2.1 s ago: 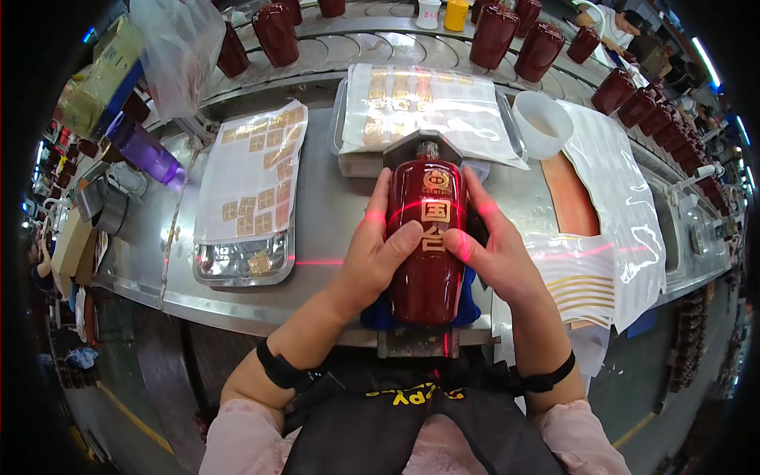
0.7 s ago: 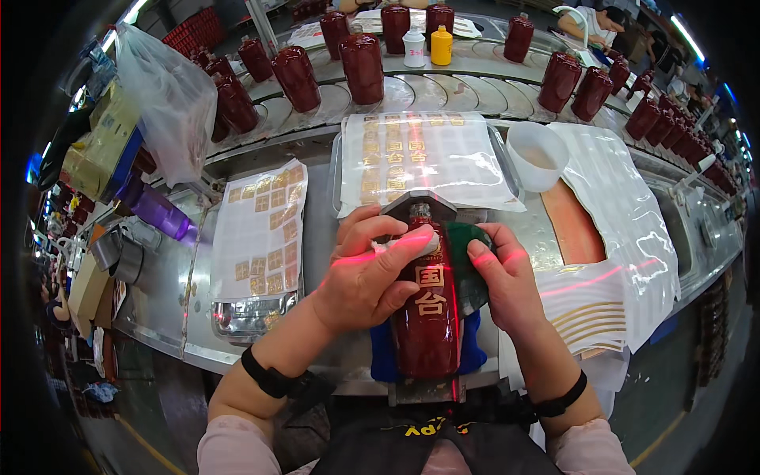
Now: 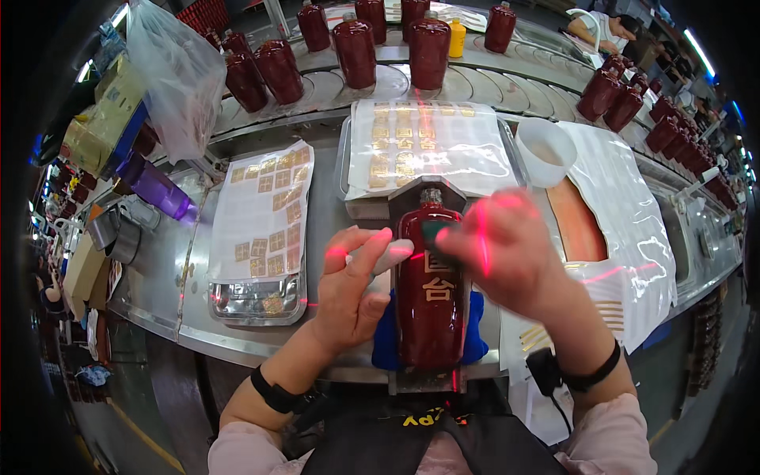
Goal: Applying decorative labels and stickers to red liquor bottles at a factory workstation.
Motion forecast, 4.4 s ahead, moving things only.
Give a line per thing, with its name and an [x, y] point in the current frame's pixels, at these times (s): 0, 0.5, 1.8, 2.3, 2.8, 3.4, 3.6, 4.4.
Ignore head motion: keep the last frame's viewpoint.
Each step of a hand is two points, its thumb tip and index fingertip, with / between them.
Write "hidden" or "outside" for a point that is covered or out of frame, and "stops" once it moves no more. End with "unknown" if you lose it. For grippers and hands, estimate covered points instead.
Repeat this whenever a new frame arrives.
red liquor bottle with gold lettering: [430, 285] [430, 287] [430, 278] [432, 288] [426, 276] [403, 271] [384, 243] [384, 243]
green plastic scraper: [441, 237] [477, 270] [481, 290] [476, 294] [475, 270] hidden hidden hidden
large white cover sheet: [620, 208] [620, 208] [620, 208] [620, 208] [620, 208] [641, 238] [645, 250] [636, 256]
left hand: [392, 302]/[383, 233] [427, 313]/[436, 248] [433, 369]/[403, 283] [447, 300]/[460, 235] [428, 388]/[433, 328] [409, 370]/[371, 289] [441, 395]/[449, 364] [622, 344]/[634, 330]
right hand: [462, 257]/[453, 237] [486, 252]/[474, 250] [487, 270]/[480, 266] [485, 274]/[476, 271] [478, 261]/[474, 244] [660, 341]/[660, 330] [626, 362]/[635, 348] [630, 355]/[624, 354]

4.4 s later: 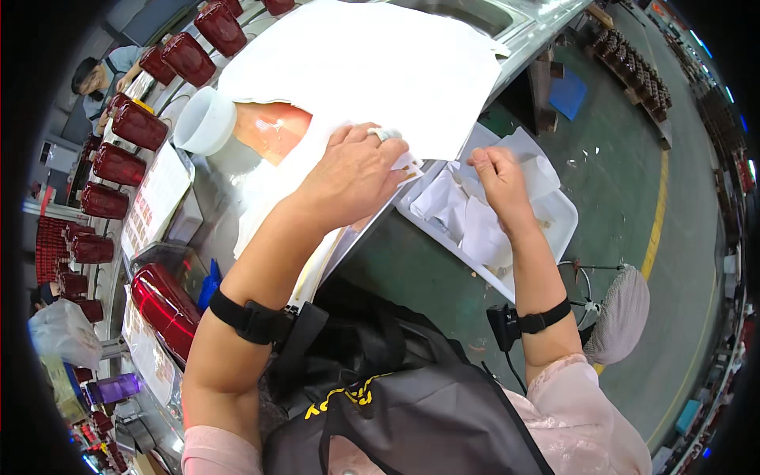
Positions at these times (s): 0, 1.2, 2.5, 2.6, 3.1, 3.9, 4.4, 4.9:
green plastic scraper: hidden [466, 171] [478, 133] [420, 102] [425, 66] hidden hidden hidden
large white cover sheet: [368, 74] [332, 48] [300, 19] [303, 5] [383, 22] hidden hidden hidden
left hand: [403, 169]/[406, 141] [274, 55]/[267, 51] [257, 47]/[261, 39] [266, 36]/[271, 27] [389, 66]/[376, 47] [103, 299]/[97, 264] [149, 404]/[143, 387] [177, 384]/[168, 368]
right hand: [470, 154]/[469, 159] [443, 164]/[445, 167] [482, 106]/[463, 92] [425, 51]/[395, 53] [398, 34]/[393, 25] [517, 69]/[518, 59] [484, 45]/[491, 46] [244, 105]/[217, 88]

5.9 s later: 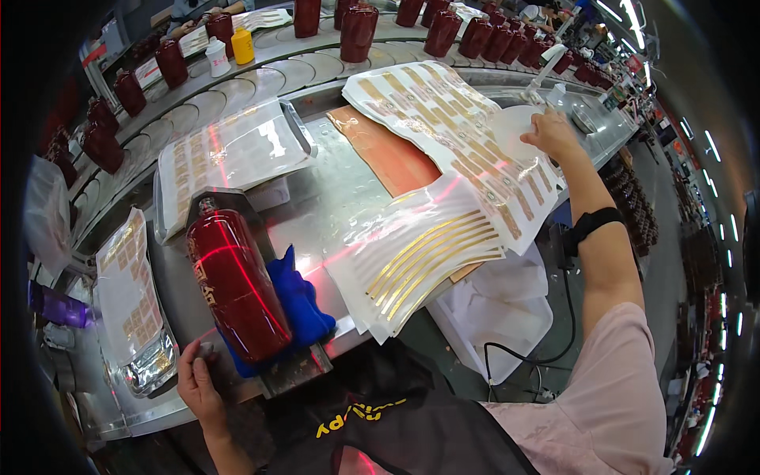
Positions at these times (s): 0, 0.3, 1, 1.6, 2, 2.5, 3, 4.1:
translucent white plastic bowl: [518, 132] [522, 135] [523, 122] [347, 114] [338, 116] stops
left hand: [194, 360]/[197, 342] [197, 361]/[198, 344] [201, 360]/[199, 343] [200, 360]/[201, 344] [194, 362]/[197, 348] [187, 364]/[190, 353] [196, 361]/[197, 350] [224, 367]/[207, 348]
right hand: [524, 141]/[534, 129] [530, 145]/[540, 134] [533, 141]/[543, 128] [357, 132]/[371, 119] [481, 117]/[476, 112] [547, 172]/[551, 176] [520, 94]/[525, 94] [466, 104]/[476, 105]

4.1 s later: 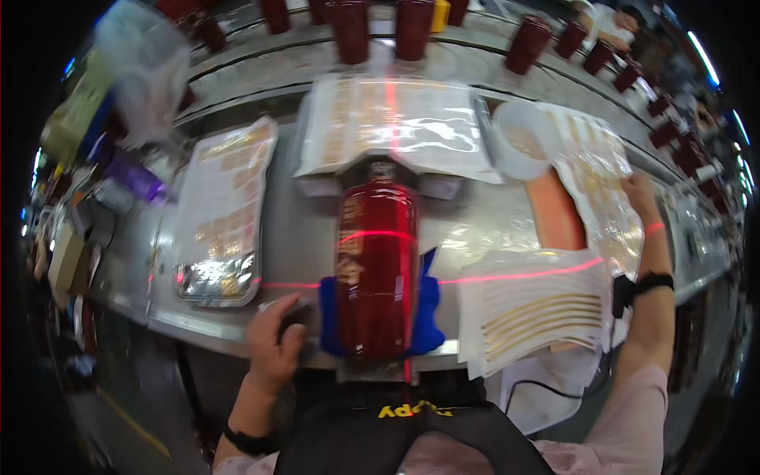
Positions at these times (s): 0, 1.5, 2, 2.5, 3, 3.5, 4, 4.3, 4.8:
green plastic scraper: hidden hidden hidden hidden hidden hidden [437, 296] [424, 325] [416, 334]
left hand: [301, 328]/[290, 299] [352, 289]/[344, 290] [354, 289]/[344, 289] [355, 291]/[344, 291] [355, 290]/[343, 291] [359, 295]/[341, 252] [365, 295]/[341, 247] stops
right hand: [620, 181]/[626, 185] [447, 290]/[459, 293] [458, 273]/[464, 240] [408, 292]/[425, 236] unknown

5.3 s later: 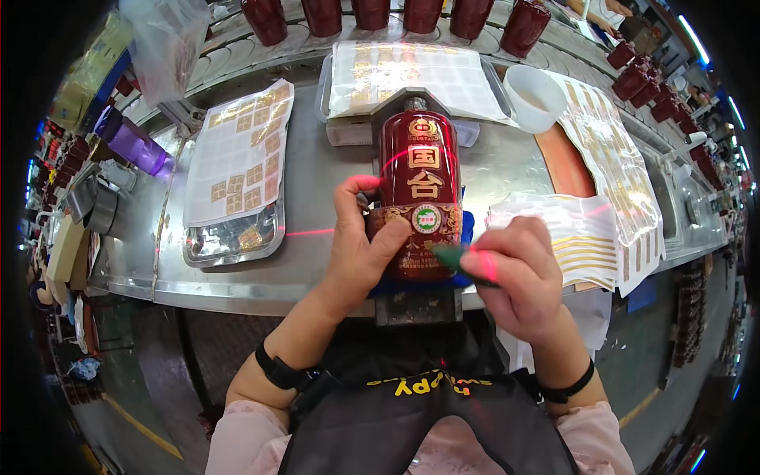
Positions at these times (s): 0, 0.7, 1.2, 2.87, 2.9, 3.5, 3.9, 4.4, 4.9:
green plastic scraper: [460, 261] [470, 293] hidden hidden hidden hidden hidden hidden [472, 243]
left hand: [410, 223]/[376, 181] [407, 239]/[374, 178] [413, 250]/[374, 180] [444, 295]/[405, 220] [435, 287]/[392, 214] [419, 270]/[375, 194] [426, 282]/[393, 199] [428, 279]/[404, 201] [426, 280]/[402, 203]
right hand: [477, 283]/[466, 270] [481, 293]/[477, 275] [475, 273]/[451, 238] unknown

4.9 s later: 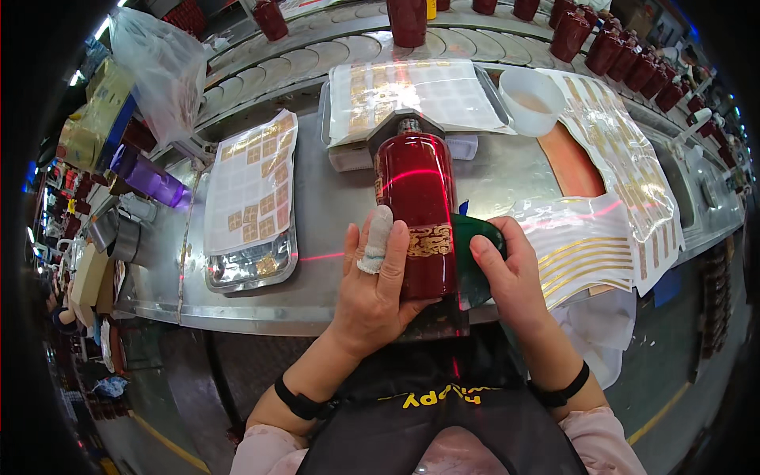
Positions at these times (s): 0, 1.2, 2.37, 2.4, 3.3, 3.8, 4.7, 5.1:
green plastic scraper: [475, 258] hidden [467, 244] [481, 231] [429, 271] [490, 243] [434, 291] [444, 264]
gold band decal with green emblem: [427, 240] [422, 242] [426, 240] [427, 240] [420, 241] [400, 242] [413, 241] [426, 237]
left hand: [434, 296]/[401, 225] [429, 298]/[404, 229] [430, 297]/[404, 228] [431, 297]/[402, 228] [425, 286]/[385, 215] [441, 299]/[458, 269] [426, 289]/[360, 213] [434, 288]/[363, 209]
right hand: [474, 237]/[476, 232] [471, 278]/[437, 235] [474, 227]/[480, 207] [480, 217]/[488, 198] [457, 292]/[446, 270] [496, 221]/[491, 215] [447, 292]/[429, 272] [445, 284]/[435, 257]

